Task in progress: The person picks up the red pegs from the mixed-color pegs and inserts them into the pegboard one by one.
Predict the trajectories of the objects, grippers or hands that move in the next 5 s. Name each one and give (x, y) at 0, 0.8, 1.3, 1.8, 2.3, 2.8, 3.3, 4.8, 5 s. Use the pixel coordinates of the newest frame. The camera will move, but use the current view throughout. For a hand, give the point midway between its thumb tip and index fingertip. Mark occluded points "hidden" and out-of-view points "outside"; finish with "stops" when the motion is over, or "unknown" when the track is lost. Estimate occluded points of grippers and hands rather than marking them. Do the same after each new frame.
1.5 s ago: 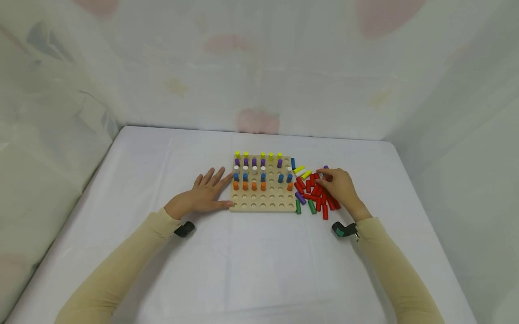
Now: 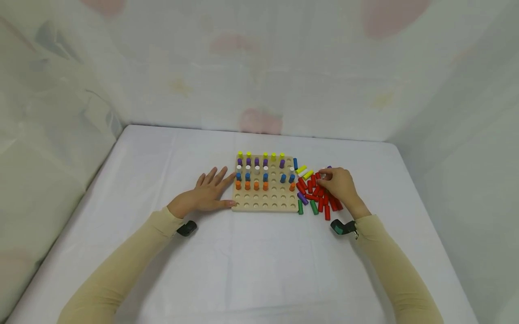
red wooden peg: (318, 176) (319, 174) (313, 176) (306, 181) (301, 185) (298, 187) (296, 190) stops
right hand: (314, 178) (314, 174) (307, 178) (300, 183) (294, 187) (292, 189) (289, 191) stops

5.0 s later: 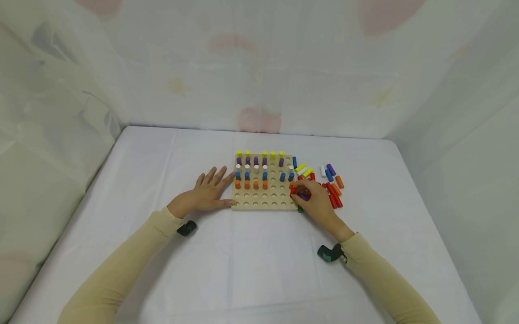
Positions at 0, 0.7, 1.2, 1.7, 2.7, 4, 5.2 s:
right hand: (287, 193) (287, 193) (291, 191) (304, 179) (310, 176) stops

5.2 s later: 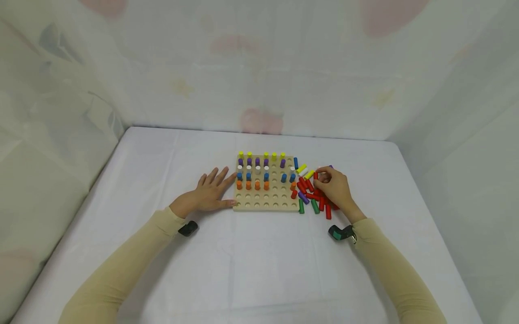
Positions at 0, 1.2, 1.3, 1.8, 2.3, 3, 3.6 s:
red wooden peg: (315, 176) (313, 174) (312, 174) (309, 174) (305, 174) (299, 177) (295, 181)
right hand: (310, 177) (308, 175) (307, 175) (303, 175) (299, 176) (292, 180) (288, 182)

